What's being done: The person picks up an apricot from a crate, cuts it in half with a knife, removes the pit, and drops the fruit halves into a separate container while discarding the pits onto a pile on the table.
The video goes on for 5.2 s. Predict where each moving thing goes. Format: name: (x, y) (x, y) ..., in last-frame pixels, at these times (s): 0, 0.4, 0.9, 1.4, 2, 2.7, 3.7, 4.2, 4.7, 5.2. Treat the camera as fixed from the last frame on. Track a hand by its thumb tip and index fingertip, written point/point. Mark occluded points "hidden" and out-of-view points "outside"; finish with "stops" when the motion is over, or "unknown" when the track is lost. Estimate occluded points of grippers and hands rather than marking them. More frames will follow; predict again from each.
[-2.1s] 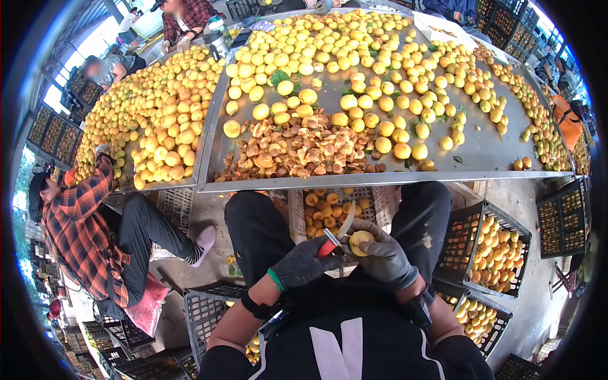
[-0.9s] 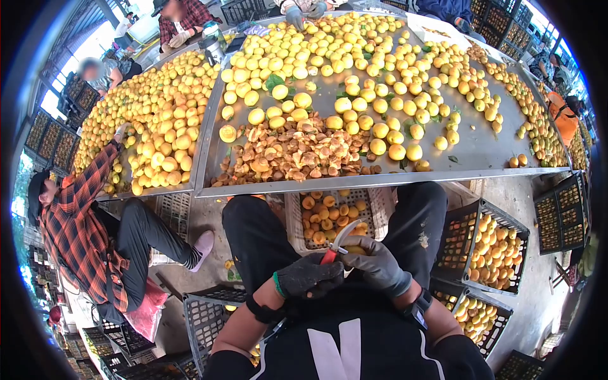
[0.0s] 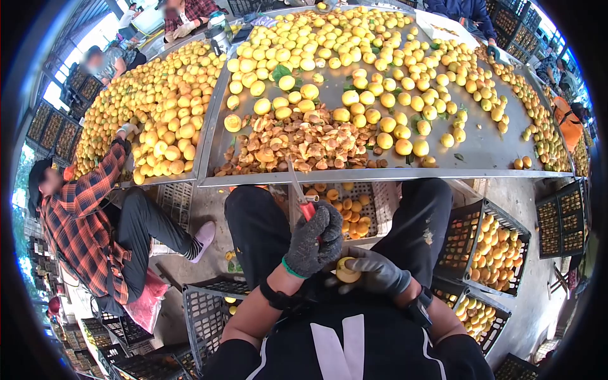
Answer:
curved knife with red handle: (303, 199) (308, 207) (294, 207) (284, 216) (290, 227) (289, 222) (290, 213) (293, 189) (277, 196) (283, 216)
yellow apricot: (348, 270) (350, 271) (351, 256) (349, 259) (346, 260) (348, 258) (350, 262) (343, 247) (354, 237) (347, 250)
left hand: (322, 212)/(330, 216) (330, 218)/(334, 229) (307, 200)/(327, 206) (300, 209)/(316, 215) (332, 232)/(331, 230) (316, 217)/(321, 223) (316, 201)/(321, 210) (311, 179)/(318, 197) (303, 185)/(306, 193) (307, 206)/(312, 210)
right hand: (351, 259)/(335, 256) (348, 257)/(335, 258) (350, 255)/(341, 239) (344, 265)/(339, 246) (342, 261)/(338, 248) (343, 262)/(340, 245) (338, 268)/(340, 253) (339, 262)/(336, 244) (359, 241)/(355, 226) (342, 256)/(344, 237)

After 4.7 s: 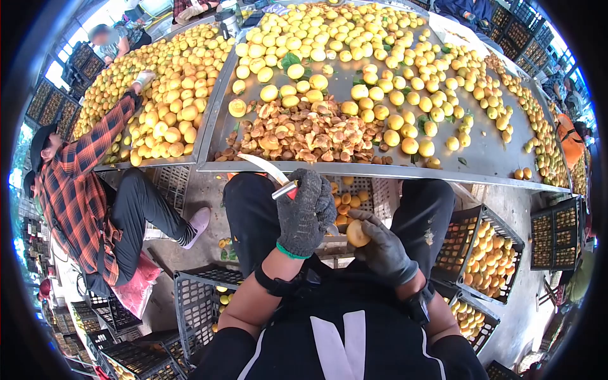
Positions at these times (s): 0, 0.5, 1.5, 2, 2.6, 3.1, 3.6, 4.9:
curved knife with red handle: (285, 185) (290, 207) (292, 196) (302, 198) (320, 193) (291, 202) (313, 214) (313, 228)
yellow apricot: (358, 233) (351, 245) (349, 258) (347, 268) (349, 252) (351, 256) (345, 264) (348, 266)
left hand: (314, 175)/(316, 184) (317, 197)/(321, 202) (316, 187)/(320, 203) (335, 197)/(335, 209) (343, 188)/(345, 200) (317, 196)/(323, 204) (345, 213)/(345, 214) (344, 236)/(345, 226)
right hand: (363, 237)/(359, 221) (346, 251)/(348, 232) (339, 266)/(344, 252) (331, 280)/(340, 268) (341, 260)/(343, 239) (347, 264)/(350, 249) (341, 272)/(334, 246) (338, 282)/(335, 246)

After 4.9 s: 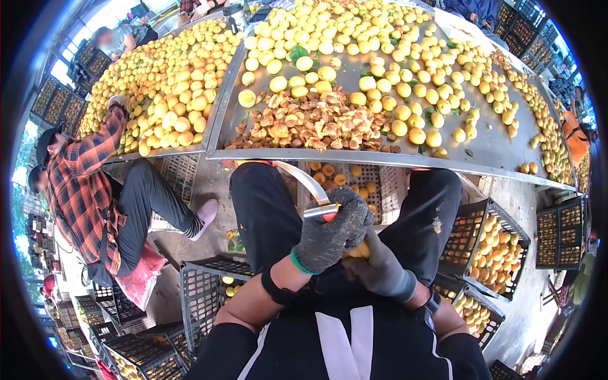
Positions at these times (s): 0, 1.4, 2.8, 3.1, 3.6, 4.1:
curved knife with red handle: (324, 205) (289, 186) (295, 195) (301, 183) (298, 162) (296, 183)
yellow apricot: (357, 250) (366, 211) (355, 241) (354, 239) (354, 219) (360, 217)
left hand: (355, 213)/(356, 204) (316, 171)/(316, 174) (327, 190)/(329, 194) (328, 172)/(331, 179) (319, 153)/(327, 166) (320, 167)/(317, 170)
right hand: (347, 266)/(345, 229) (371, 209)/(364, 195) (340, 248)/(347, 223) (338, 247)/(350, 217) (352, 230)/(351, 204) (349, 228)/(355, 203)

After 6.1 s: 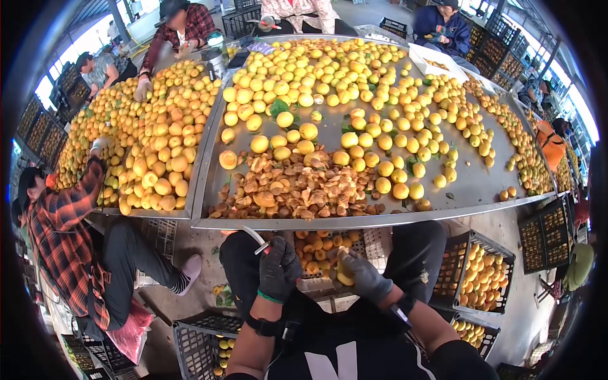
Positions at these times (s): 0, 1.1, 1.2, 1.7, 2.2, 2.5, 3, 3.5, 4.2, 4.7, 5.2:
curved knife with red handle: (263, 245) (326, 267) (331, 264) (330, 254) (355, 278) (358, 274) (357, 277) (356, 280) (353, 283) (355, 294) (358, 277)
yellow apricot: (400, 191) (401, 191) (396, 191) (378, 242) (367, 273) (366, 276) (371, 278) (371, 282) (374, 286) (378, 291) (374, 280)
left hand: (278, 240)/(282, 253) (333, 279)/(331, 268) (342, 279)/(338, 270) (343, 263)/(333, 260) (355, 287)/(358, 291) (353, 283)/(359, 286) (353, 289)/(350, 275) (345, 289)/(343, 277) (354, 302)/(357, 295) (355, 303)/(348, 282) (369, 301)/(359, 276)
right hand: (342, 251)/(331, 260) (404, 192)/(401, 182) (401, 190)/(397, 180) (392, 233)/(374, 230) (378, 258)/(362, 261) (372, 264)/(361, 260) (367, 281)/(362, 271) (375, 284)/(365, 275) (381, 295)/(374, 277) (373, 303)/(375, 279) (370, 298)/(373, 274)

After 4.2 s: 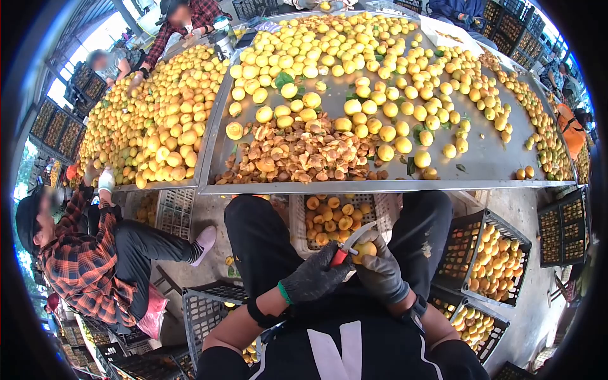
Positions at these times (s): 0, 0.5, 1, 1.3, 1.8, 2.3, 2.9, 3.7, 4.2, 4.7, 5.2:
curved knife with red handle: (345, 248) (346, 260) (347, 241) (320, 220) (344, 269) (343, 270) (345, 256) (345, 250) (347, 246) (349, 240) (345, 237)
yellow apricot: (364, 252) (367, 258) (365, 246) (384, 231) (382, 254) (375, 258) (375, 250) (367, 242) (371, 232) (364, 224) (355, 223)
left hand: (343, 268)/(349, 261) (346, 270)/(340, 247) (358, 267)/(349, 240) (335, 239)/(331, 229) (346, 277)/(342, 256) (336, 276)/(336, 261) (339, 262)/(342, 247) (342, 259)/(338, 242) (352, 262)/(340, 242) (349, 250)/(341, 231) (339, 246)/(336, 230)
right hand: (367, 261)/(362, 241) (358, 269)/(362, 242) (358, 264)/(360, 237) (375, 245)/(383, 219) (367, 278)/(382, 242) (360, 279)/(376, 245) (360, 257)/(377, 236) (356, 254)/(359, 224) (369, 240)/(364, 216) (363, 229)/(357, 210) (367, 218)/(348, 211)

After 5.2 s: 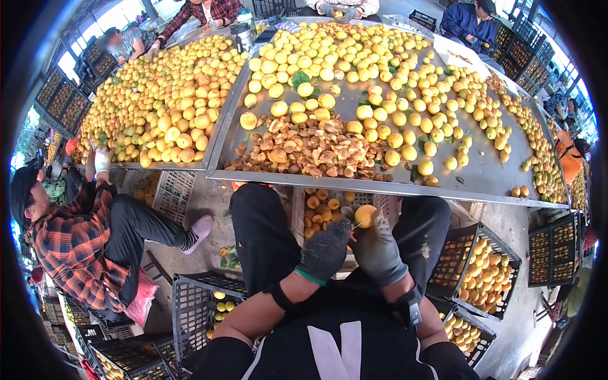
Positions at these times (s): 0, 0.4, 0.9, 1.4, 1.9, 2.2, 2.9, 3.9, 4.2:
curved knife with red handle: (351, 231) (337, 223) (334, 241) (340, 251) (340, 266) (341, 270) (344, 252) (339, 232) (357, 259)
yellow apricot: (366, 217) (376, 219) (369, 232) (373, 243) (371, 257) (370, 259) (366, 245) (361, 240) (353, 257)
left hand: (345, 239)/(344, 224) (348, 242)/(340, 233) (340, 254)/(329, 234) (341, 258)/(337, 244) (332, 269)/(336, 256) (328, 272)/(335, 259) (330, 258)/(340, 241) (349, 246)/(342, 225) (356, 273)/(359, 237)
right hand: (377, 212)/(359, 205) (384, 215)/(374, 208) (369, 231)/(368, 213) (365, 257)/(368, 227) (359, 274)/(363, 243) (358, 278)/(363, 250) (356, 260)/(362, 232) (377, 230)/(355, 227) (341, 258)/(347, 232)

